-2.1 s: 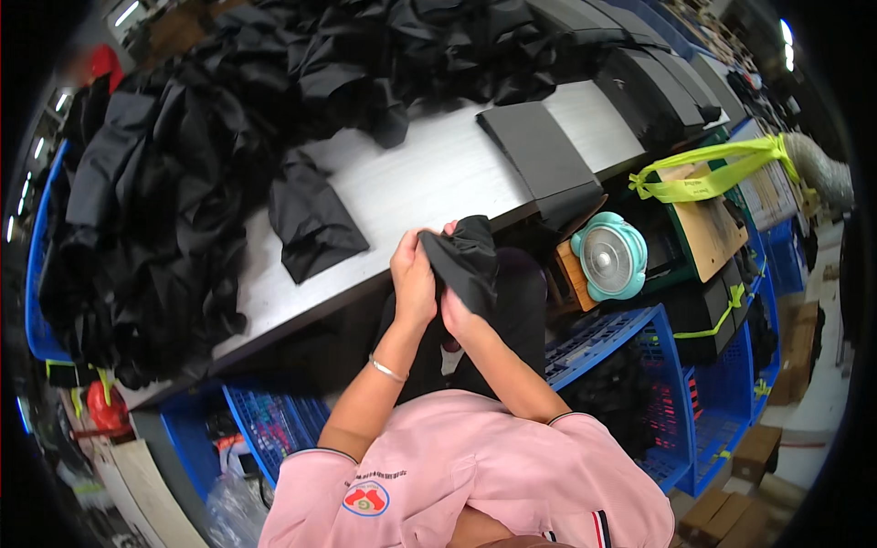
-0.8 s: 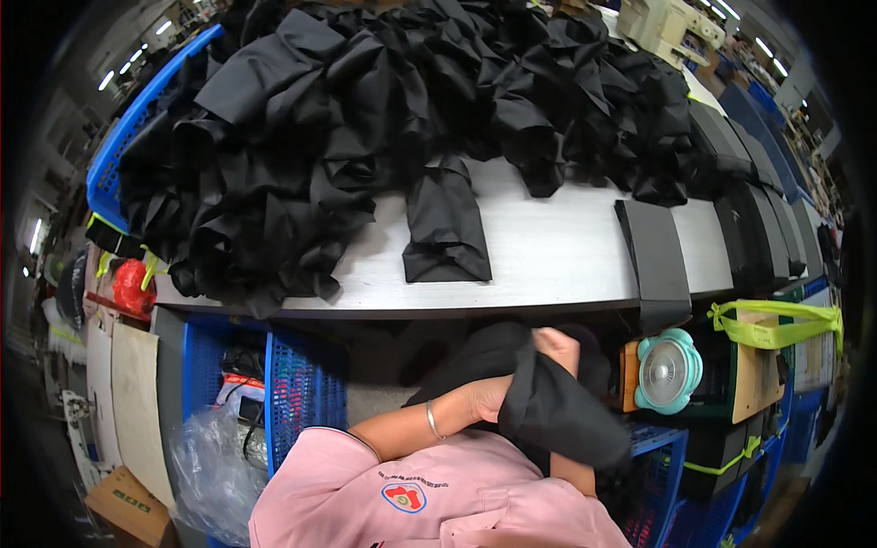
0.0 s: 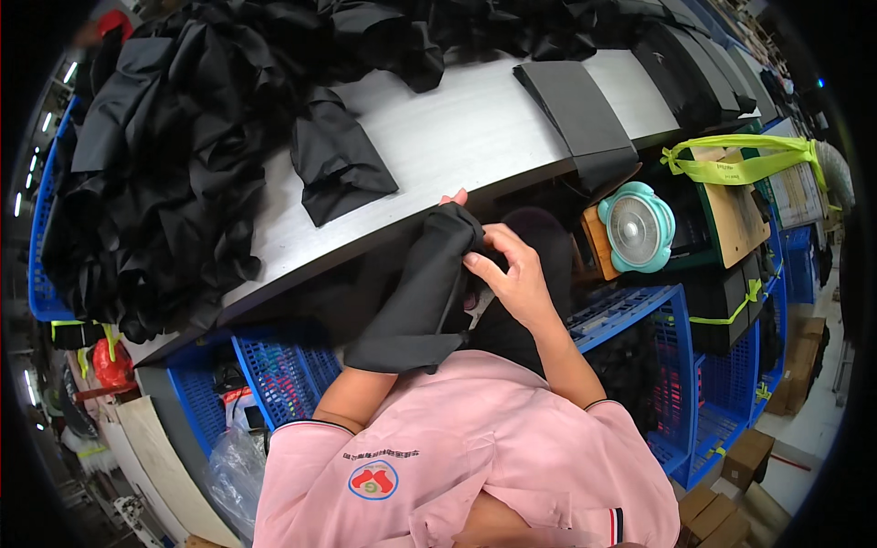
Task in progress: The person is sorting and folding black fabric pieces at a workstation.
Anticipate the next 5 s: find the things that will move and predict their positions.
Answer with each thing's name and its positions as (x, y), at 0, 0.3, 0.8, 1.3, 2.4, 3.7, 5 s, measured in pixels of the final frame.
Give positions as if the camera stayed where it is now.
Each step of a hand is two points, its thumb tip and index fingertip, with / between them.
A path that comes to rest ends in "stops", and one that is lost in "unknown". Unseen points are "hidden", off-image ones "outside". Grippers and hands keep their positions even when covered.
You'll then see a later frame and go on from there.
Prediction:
black fabric pouch with loop: (422, 295) (411, 305) (402, 306) (459, 277) (447, 141) (437, 136) (418, 151)
left hand: (451, 217)/(460, 199) (456, 221)/(465, 211) (445, 234)/(442, 213) (470, 258)/(474, 228) (424, 222)/(424, 205) (381, 173)/(373, 151) (403, 172)/(388, 137)
right hand: (474, 257)/(480, 238) (486, 277)/(481, 273) (453, 272)/(459, 260) (514, 181)/(498, 188) (542, 120)/(545, 111) (495, 153)/(499, 145) (446, 199)/(458, 188)

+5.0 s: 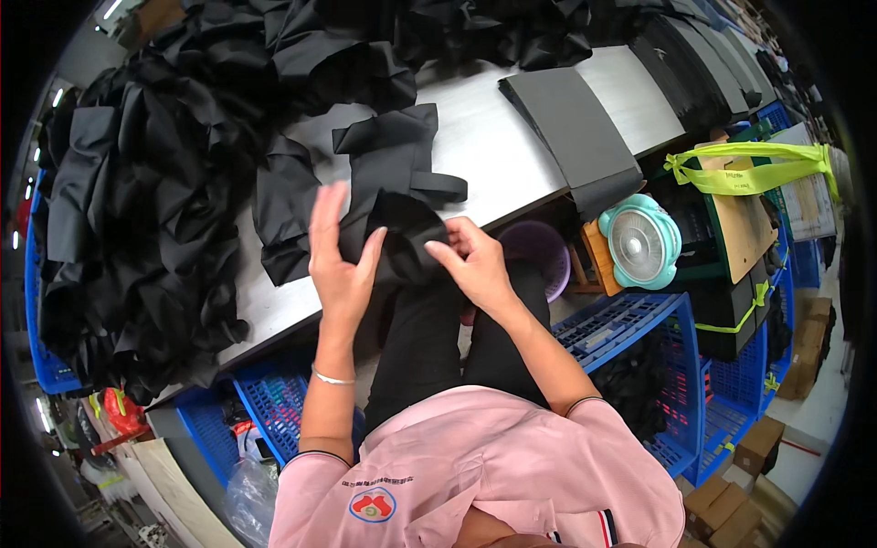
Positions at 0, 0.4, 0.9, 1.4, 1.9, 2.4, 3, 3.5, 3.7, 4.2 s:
black fabric pouch with loop: (393, 192) (398, 179) (402, 188) (402, 188) (402, 188) (402, 179) (447, 220) (479, 208) (488, 218) (475, 214)
dark grey insert sheet: (575, 134) (575, 134) (576, 119) (503, 275) (478, 323) (436, 313) (460, 319) (480, 325) (494, 334) (483, 328)
left hand: (375, 232)/(352, 196) (370, 193)/(366, 183) (437, 283)/(420, 251) (497, 324)/(536, 312) (495, 318)/(501, 311) (372, 266)/(365, 250) (460, 347)/(484, 331) (434, 311)/(427, 282) (448, 324)/(446, 324) (425, 318)/(411, 299)
right hand: (427, 251)/(440, 234) (510, 191)/(522, 174) (586, 164)/(586, 143) (520, 361)/(518, 346) (510, 362)/(532, 326) (465, 341)/(455, 316) (454, 304)/(458, 298) (490, 262)/(485, 244) (511, 266)/(498, 245) (495, 261)/(481, 244)

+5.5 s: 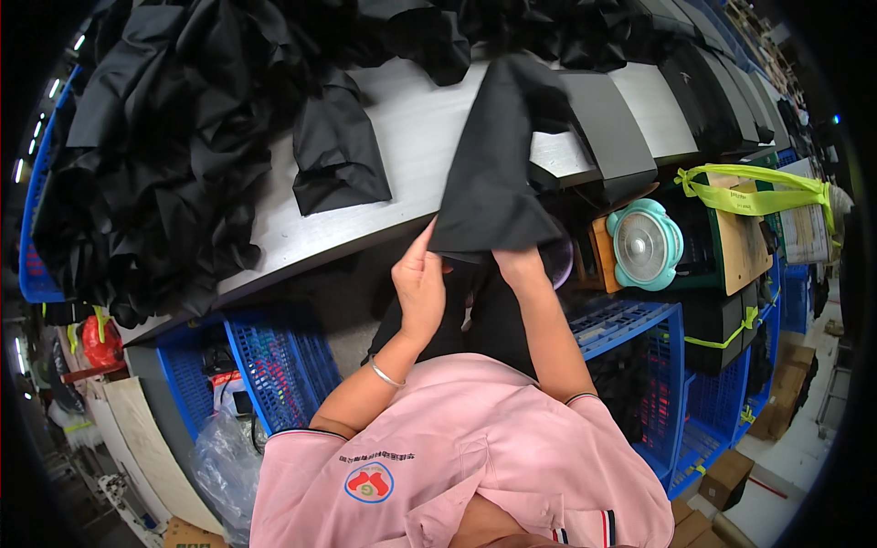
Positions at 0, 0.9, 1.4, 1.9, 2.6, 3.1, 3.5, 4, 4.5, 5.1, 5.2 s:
black fabric pouch with loop: (496, 164) (454, 155) (447, 166) (449, 189) (596, 338) hidden hidden hidden hidden hidden hidden
black fabric pouch with loop: (338, 145) (338, 145) (338, 145) (338, 145) (338, 145) (338, 145) (338, 145) (365, 163) (355, 154) (511, 258) (522, 268)
left hand: (433, 250)/(438, 221) (439, 248)/(420, 233) (401, 201)/(408, 186) (409, 167)/(429, 123) (444, 165)/(433, 132) (458, 205)/(449, 179) (321, 191)/(293, 179) (340, 194)/(346, 188) (392, 208)/(388, 197) (479, 253)/(461, 226) (475, 241)/(469, 230)
right hand: (471, 222)/(473, 207) (422, 227)/(427, 211) (425, 250)/(432, 242) (489, 252)/(527, 229) (578, 378)/(581, 370) (609, 436)/(603, 438) (554, 296)/(552, 288) (428, 247)/(421, 231) (437, 263)/(425, 252) (494, 150)/(479, 138) (491, 157)/(478, 144)

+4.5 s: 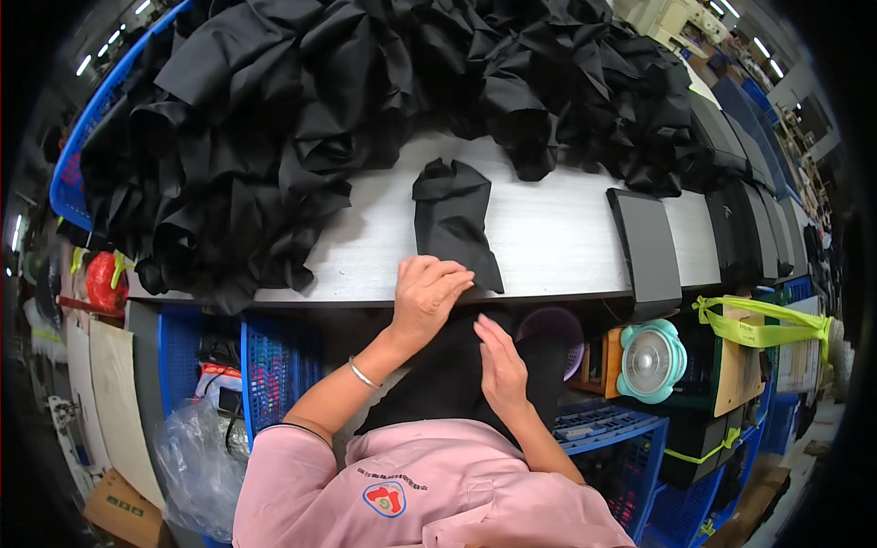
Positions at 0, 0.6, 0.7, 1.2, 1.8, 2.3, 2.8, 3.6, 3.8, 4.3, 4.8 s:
black fabric pouch with loop: (455, 226) (545, 355) (555, 367) (577, 344) (510, 294) (526, 350) (496, 345) (450, 362) (429, 341) (443, 355) (414, 367)
left hand: (464, 283)/(466, 273) (530, 348)/(524, 322) (529, 336)/(526, 325) (566, 405)/(568, 361) (492, 234)/(502, 242) (529, 312)/(531, 306) (475, 275)/(488, 296) (518, 323)/(521, 285) (472, 292)/(468, 260) (476, 314)/(480, 280) (457, 314)/(453, 295)
right hand: (485, 344)/(480, 331) (564, 259)/(551, 241) (561, 265)/(549, 247) (558, 275)/(570, 255) (488, 343)/(486, 319) (525, 324)/(577, 292) (533, 327)/(512, 320) (456, 362)/(450, 362) (514, 346)/(514, 334) (521, 347)/(524, 354) (477, 357)/(496, 336)

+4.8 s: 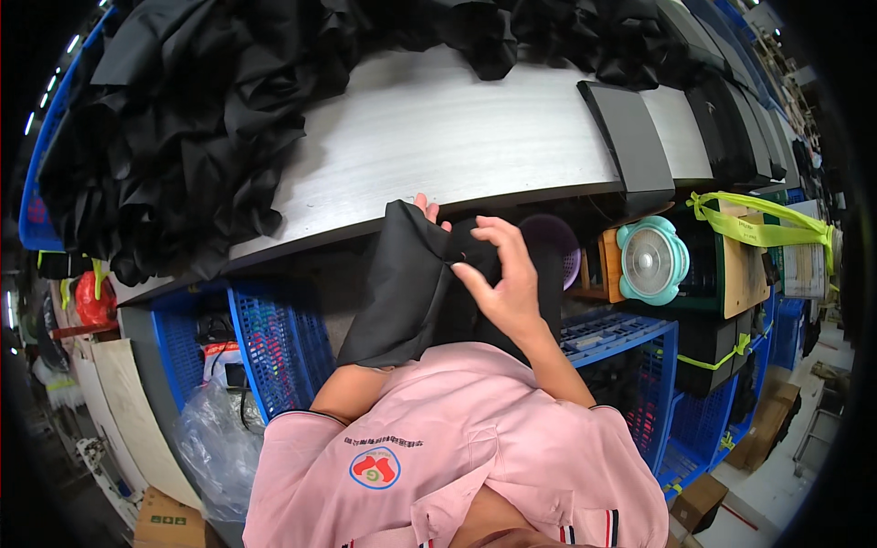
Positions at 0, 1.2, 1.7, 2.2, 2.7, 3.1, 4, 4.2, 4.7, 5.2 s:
black fabric pouch with loop: (401, 288) (398, 280) (446, 273) (455, 290) (443, 180) (483, 148) (471, 146) (465, 137) (463, 129) (460, 128)
left hand: (436, 222)/(429, 204) (442, 248)/(442, 216) (453, 262)/(460, 237) (471, 299)/(479, 269) (415, 212)/(428, 202) (403, 178)/(397, 161) (440, 181)/(436, 167) (447, 185)/(435, 172) (422, 172)/(416, 157) (428, 178)/(399, 149)
right hand: (464, 264)/(480, 237) (457, 272)/(455, 271) (524, 197)/(509, 180) (504, 246)/(501, 221) (540, 156)/(539, 145) (525, 184)/(520, 177) (522, 182)/(494, 172) (463, 199)/(460, 184) (493, 185)/(510, 159) (618, 176)/(640, 160)

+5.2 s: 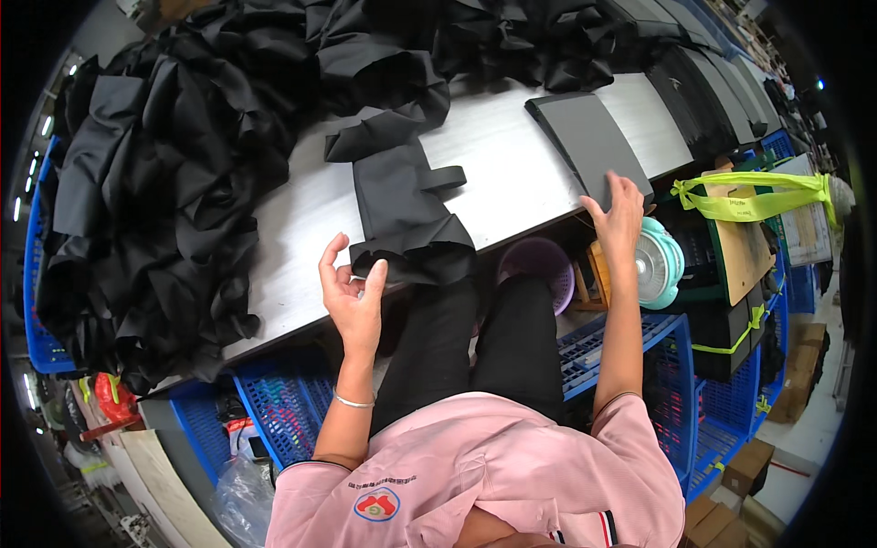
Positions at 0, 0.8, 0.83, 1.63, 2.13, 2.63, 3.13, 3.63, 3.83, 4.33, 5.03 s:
black fabric pouch with loop: (403, 199) (403, 199) (403, 199) (403, 199) (408, 190) (490, 221) (500, 244) (502, 257) (496, 260) (487, 242) (467, 221)
dark grey insert sheet: (592, 148) (508, 292) (509, 306) (480, 337) (451, 278) (492, 330) (501, 345) hidden hidden hidden hidden
left hand: (379, 264)/(345, 238) (490, 309)/(524, 310) (494, 309)/(531, 314) (410, 309)/(405, 288) (424, 285)/(434, 267) (443, 354)/(448, 308) (465, 339)/(486, 304) (464, 357)/(490, 322) (459, 358)/(481, 323) (457, 362)/(462, 316) (424, 305)/(439, 306)
right hand: (586, 196)/(607, 171) (522, 353)/(524, 345) (518, 367)/(519, 356) (505, 372)/(508, 335) (472, 319)/(468, 277) (498, 270)/(488, 252) (517, 281)/(504, 258) (521, 273)/(504, 249) (515, 272)/(499, 248) (488, 265)/(482, 239) (451, 295)/(446, 283)

